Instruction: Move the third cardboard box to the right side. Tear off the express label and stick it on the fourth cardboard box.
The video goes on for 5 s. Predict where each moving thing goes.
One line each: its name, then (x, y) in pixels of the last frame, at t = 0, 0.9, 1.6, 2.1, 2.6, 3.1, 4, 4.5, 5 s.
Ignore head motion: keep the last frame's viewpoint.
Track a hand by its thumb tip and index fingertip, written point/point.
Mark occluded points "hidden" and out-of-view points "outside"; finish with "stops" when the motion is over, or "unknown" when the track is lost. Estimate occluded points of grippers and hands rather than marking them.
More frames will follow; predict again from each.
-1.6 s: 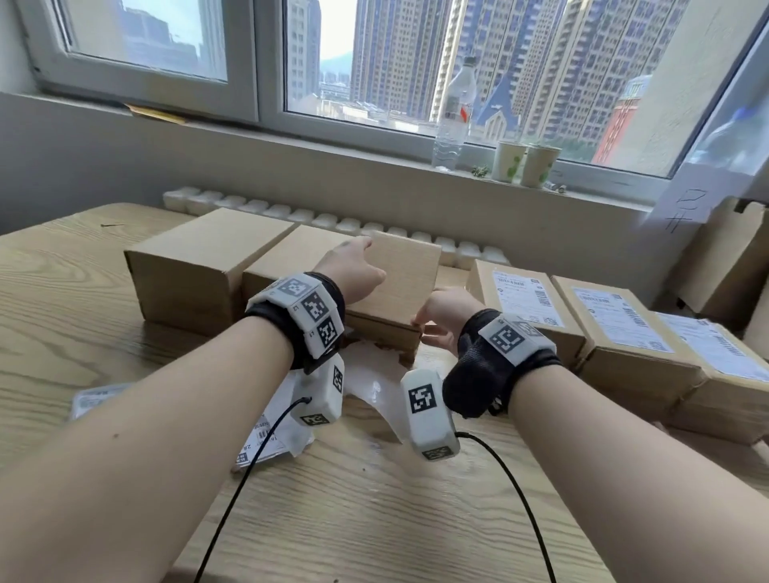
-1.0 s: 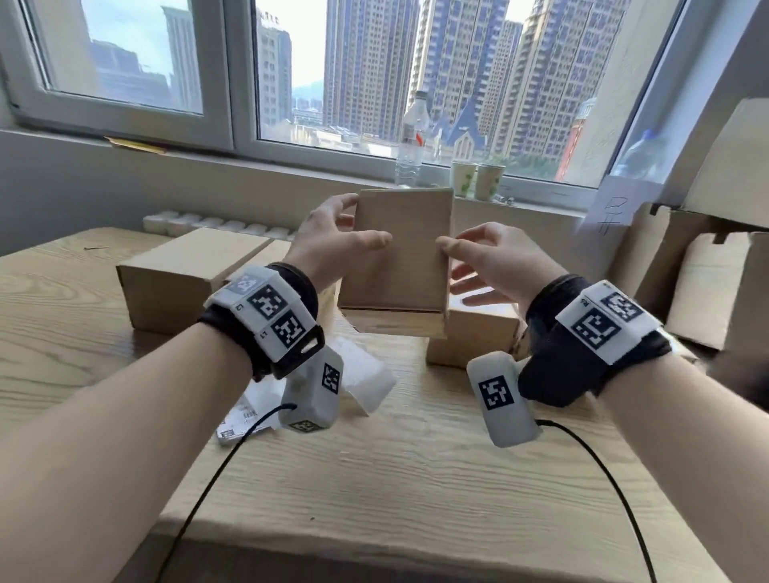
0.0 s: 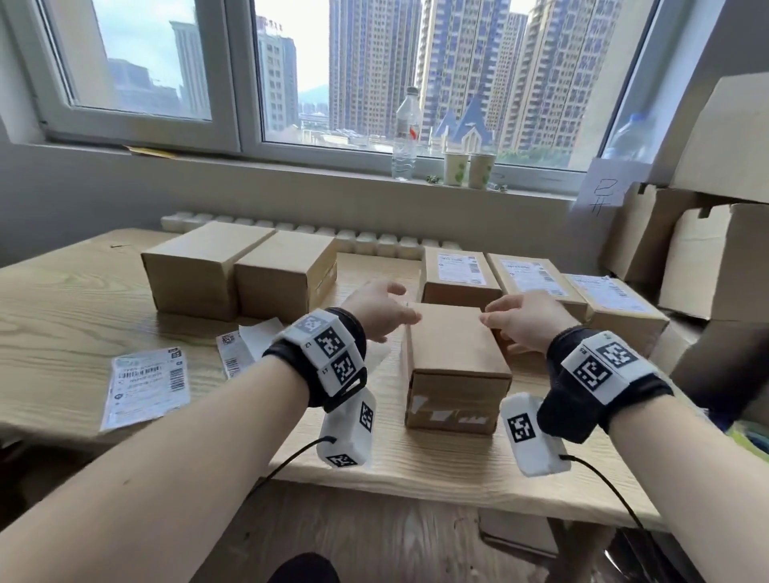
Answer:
white express label: (234, 352) (234, 352) (256, 299) (302, 276) (321, 311) (332, 302) (340, 321) (339, 323) (346, 311)
left hand: (421, 313)/(406, 289) (241, 342)/(227, 336) (247, 255)/(245, 262) (267, 269)/(261, 260) (350, 268)/(343, 272) (348, 259)/(340, 266) (365, 279)/(362, 281) (368, 277)/(365, 288) (324, 288)/(321, 297)
right hand: (477, 315)/(480, 315) (270, 354)/(273, 351) (309, 285)/(310, 286) (349, 287)/(354, 287) (346, 280)/(352, 284) (378, 283)/(378, 274) (358, 280)/(364, 279) (366, 286)/(366, 283) (381, 278)/(380, 275)

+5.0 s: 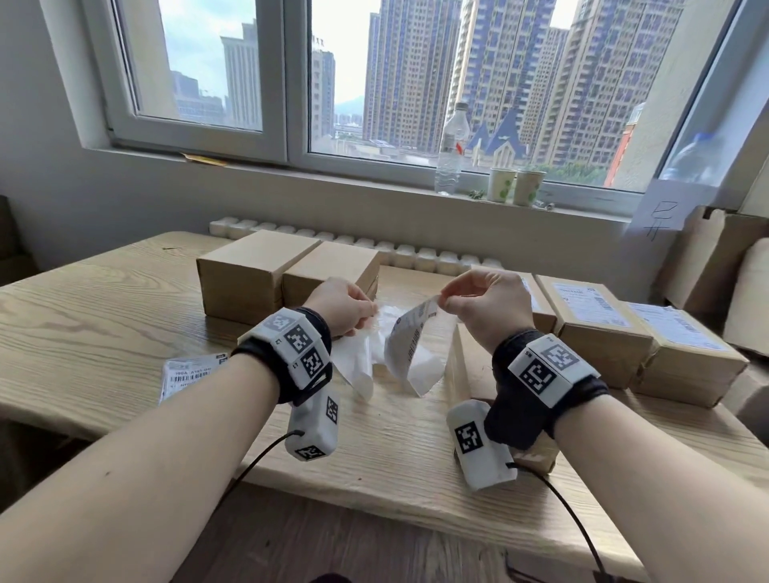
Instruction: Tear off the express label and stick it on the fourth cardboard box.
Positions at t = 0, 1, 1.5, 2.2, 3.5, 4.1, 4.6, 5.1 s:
white express label: (408, 334) (480, 310) (511, 297) (516, 338) (510, 353) (508, 359) (506, 367) (506, 369)
translucent label backing sheet: (357, 357) (367, 398) stops
left hand: (376, 304)/(374, 314) (468, 312)/(451, 328) (496, 336)/(492, 317) (505, 377)/(488, 314) (507, 395)/(478, 310) (503, 379)/(473, 312) (499, 337)/(477, 331) (487, 317)/(476, 331)
right hand: (439, 299)/(440, 297) (491, 262)/(494, 257) (534, 346)/(538, 323) (536, 389)/(542, 337) (523, 401)/(531, 322) (509, 388)/(516, 332) (511, 347)/(519, 336) (516, 341)/(500, 323)

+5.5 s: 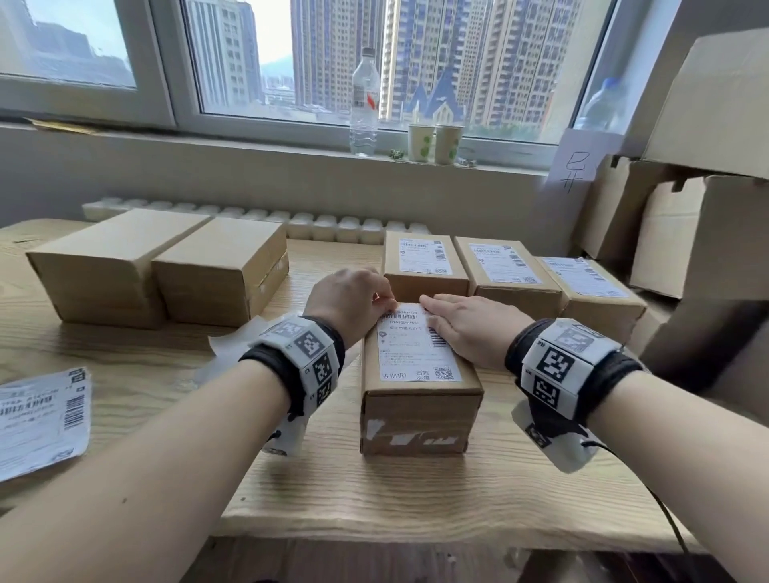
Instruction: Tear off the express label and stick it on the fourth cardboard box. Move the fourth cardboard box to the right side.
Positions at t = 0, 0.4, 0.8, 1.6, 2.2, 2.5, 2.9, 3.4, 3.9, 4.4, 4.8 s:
small cardboard box with torn tape marks: (418, 379) (418, 379) (418, 379) (418, 379) (386, 320) (337, 201) (325, 223) (342, 267) (342, 261) stops
white express label: (416, 344) (410, 345) (409, 346) (412, 345) (388, 289) (339, 186) (320, 200) (340, 246) stops
left hand: (396, 296)/(391, 300) (397, 306)/(396, 299) (413, 344)/(398, 299) (407, 379)/(386, 299) (361, 274)/(355, 295) (297, 175)/(306, 162) (301, 220)/(293, 188) (323, 257)/(319, 242) (300, 219)/(300, 210) (191, 207)/(194, 217) (194, 210)/(193, 220)
right hand: (426, 313)/(419, 296) (416, 341)/(406, 310) (412, 362)/(414, 310) (418, 350)/(428, 309) (415, 306)/(429, 246) (381, 226)/(392, 137) (351, 233)/(337, 193) (361, 262)/(352, 252) (330, 250)/(317, 232) (241, 268)/(236, 243) (218, 253)/(230, 259)

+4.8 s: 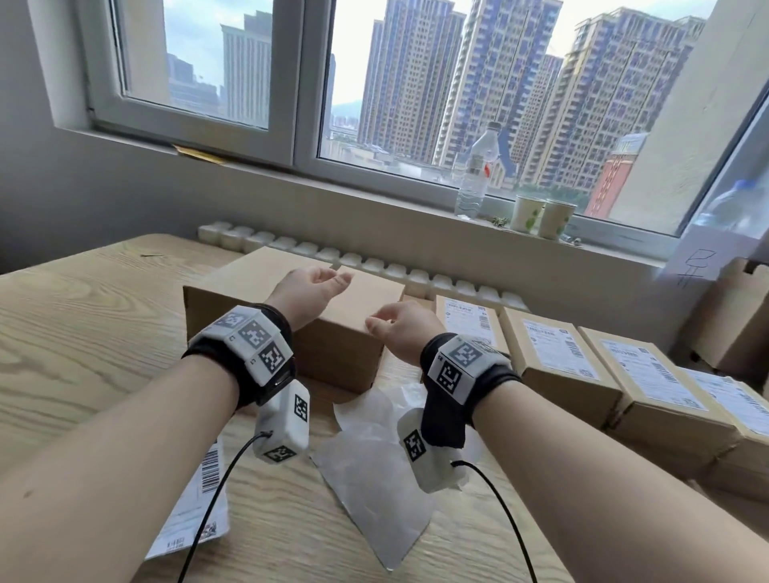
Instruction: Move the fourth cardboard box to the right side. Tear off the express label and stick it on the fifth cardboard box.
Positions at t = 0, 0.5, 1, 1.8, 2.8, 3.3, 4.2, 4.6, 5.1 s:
medium brown cardboard box: (348, 325) (353, 312) (423, 310) (636, 523) (631, 500) stops
white express label: (195, 505) (195, 505) (195, 505) (195, 505) (195, 505) (164, 494) (257, 459) (266, 476) (295, 467)
left hand: (352, 274)/(338, 278) (347, 274)/(327, 248) (435, 237)/(368, 213) (636, 467)/(615, 451) (226, 359)/(226, 355) (170, 463)/(155, 410) (255, 401)/(240, 397) (268, 411)/(258, 405) (260, 364)/(261, 390)
right hand: (366, 319)/(368, 323) (394, 319)/(389, 298) (490, 289)/(502, 255) (705, 513)/(714, 468) (333, 397)/(326, 397) (271, 434)/(257, 435) (302, 411)/(300, 378) (310, 409)/(319, 385) (341, 381)/(329, 395)

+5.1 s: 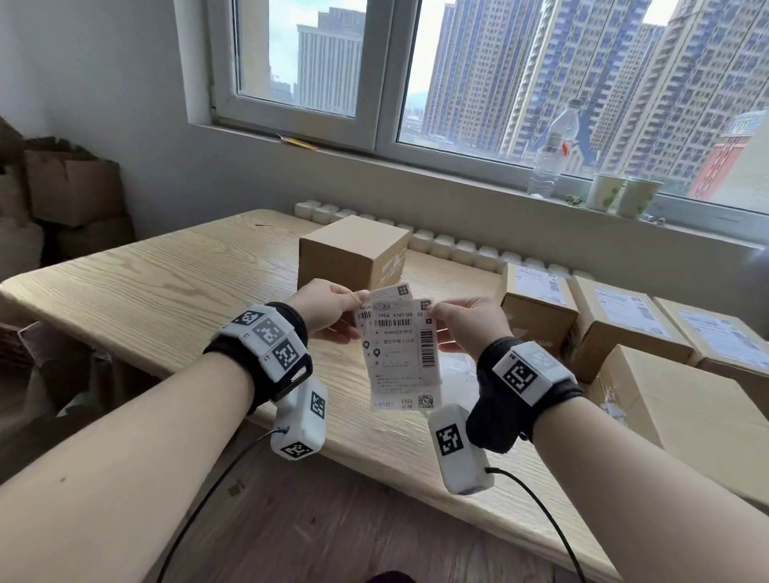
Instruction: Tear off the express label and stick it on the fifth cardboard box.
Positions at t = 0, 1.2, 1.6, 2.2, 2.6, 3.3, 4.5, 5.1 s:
white express label: (402, 356) (538, 373) (565, 373) (552, 368) (545, 382) (549, 379) (661, 305) (742, 361)
white express label: (380, 310) hidden hidden hidden hidden hidden hidden (365, 359)
left hand: (369, 292)/(368, 312) (503, 309)/(494, 318) (520, 302)/(523, 313) (522, 302)/(528, 315) (541, 304)/(543, 317) (547, 310)/(546, 324) (518, 308)/(474, 311) (695, 348)/(684, 356)
right hand: (431, 309)/(423, 316) (555, 315)/(560, 317) (579, 313)/(590, 321) (569, 310)/(578, 311) (544, 312)/(539, 321) (550, 315)/(541, 330) (687, 288)/(677, 285) outside

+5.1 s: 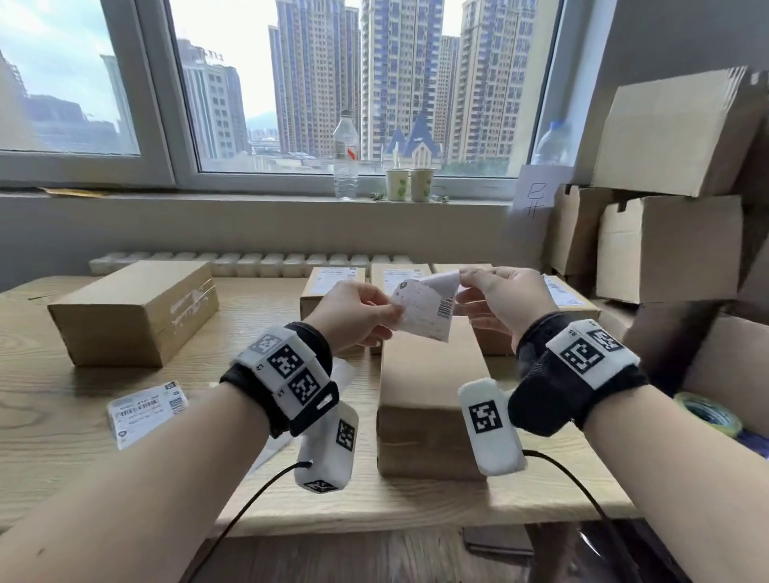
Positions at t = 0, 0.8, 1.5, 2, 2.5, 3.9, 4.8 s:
white express label: (425, 305) (439, 335) (442, 356) (443, 358) (442, 358) (441, 368) (438, 362)
left hand: (404, 305)/(395, 314) (421, 355)/(408, 351) (424, 372)/(408, 345) (431, 388)/(414, 349) (424, 394)/(404, 323) (427, 319)/(410, 313) (421, 313)/(409, 310)
right hand: (457, 265)/(457, 284) (454, 372)/(462, 358) (453, 383)/(459, 358) (437, 391)/(448, 356) (456, 400)/(445, 347) (434, 327)/(456, 319) (435, 367)/(432, 319)

